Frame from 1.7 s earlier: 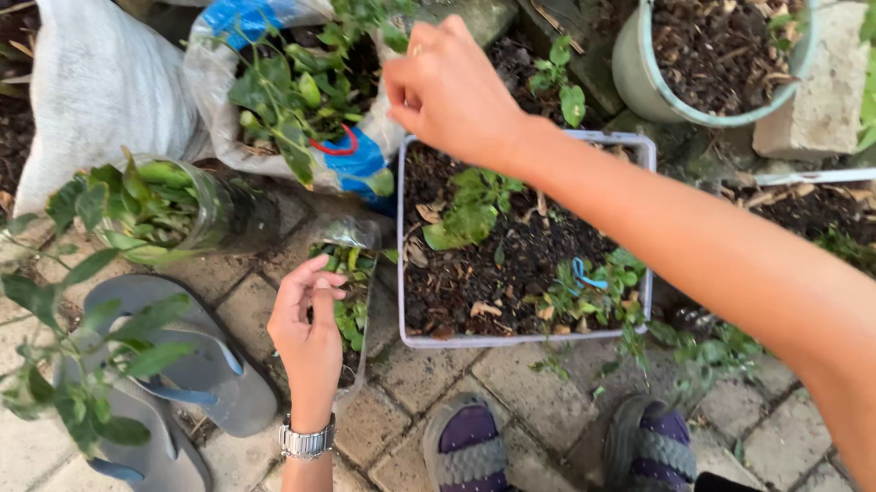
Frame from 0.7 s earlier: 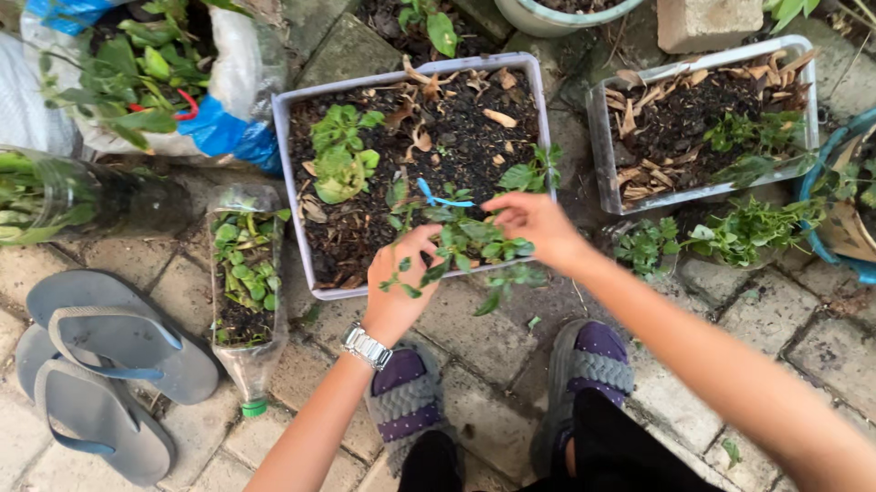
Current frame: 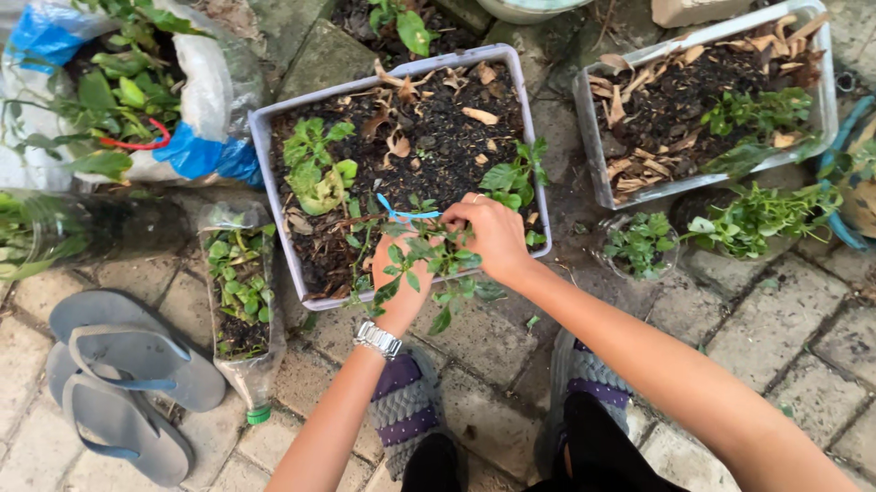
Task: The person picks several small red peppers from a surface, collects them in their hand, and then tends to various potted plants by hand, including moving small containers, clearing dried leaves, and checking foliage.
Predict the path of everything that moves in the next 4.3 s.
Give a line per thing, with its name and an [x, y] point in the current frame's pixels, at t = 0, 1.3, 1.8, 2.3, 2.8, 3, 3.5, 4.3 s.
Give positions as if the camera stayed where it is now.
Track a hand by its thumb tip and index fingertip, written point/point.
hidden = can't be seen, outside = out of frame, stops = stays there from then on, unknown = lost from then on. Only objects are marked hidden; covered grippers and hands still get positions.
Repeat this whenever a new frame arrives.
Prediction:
left hand: [433, 242]/[425, 244] [321, 187]/[320, 168] [329, 179]/[320, 156] [341, 168]/[336, 191] [334, 172]/[316, 173] [339, 179]/[330, 183] [354, 266]/[339, 274] [384, 303]/[370, 259]
right hand: [460, 235]/[445, 222] [468, 208]/[466, 190] [466, 216]/[468, 194] [469, 215]/[470, 198] [479, 215]/[478, 200] [481, 219]/[479, 202] [477, 259]/[483, 247] [443, 306]/[455, 298]

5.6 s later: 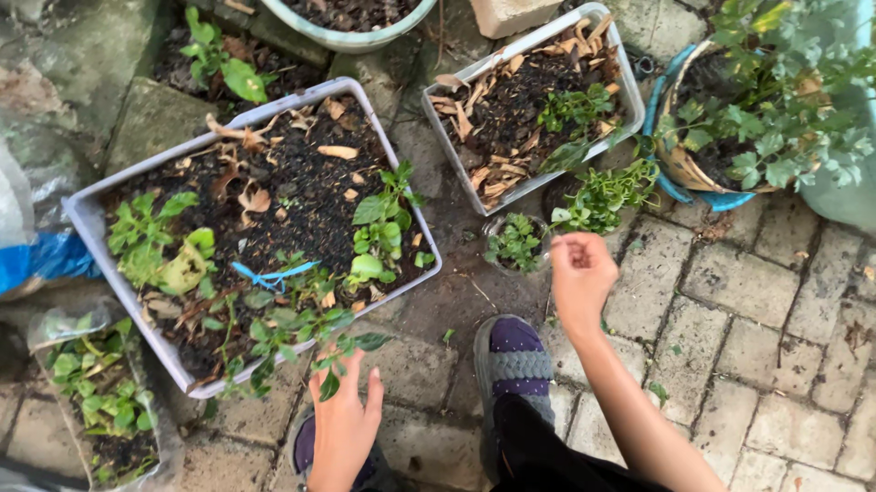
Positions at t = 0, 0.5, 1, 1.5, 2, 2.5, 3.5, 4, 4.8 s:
left hand: [377, 377]/[361, 350] [365, 379]/[352, 353] [350, 372]/[321, 349] [346, 374]/[325, 344] [332, 363]/[317, 336] [237, 369]/[209, 342] [246, 383]/[154, 338] [279, 369]/[185, 332] [320, 377]/[250, 340]
right hand: [558, 239]/[563, 238] [571, 203]/[604, 188] [549, 193]/[581, 163] [508, 215]/[521, 213] [461, 254]/[471, 248] [430, 295]/[429, 273] [396, 307]/[355, 225] [352, 340]/[330, 246] [361, 367]/[343, 278]

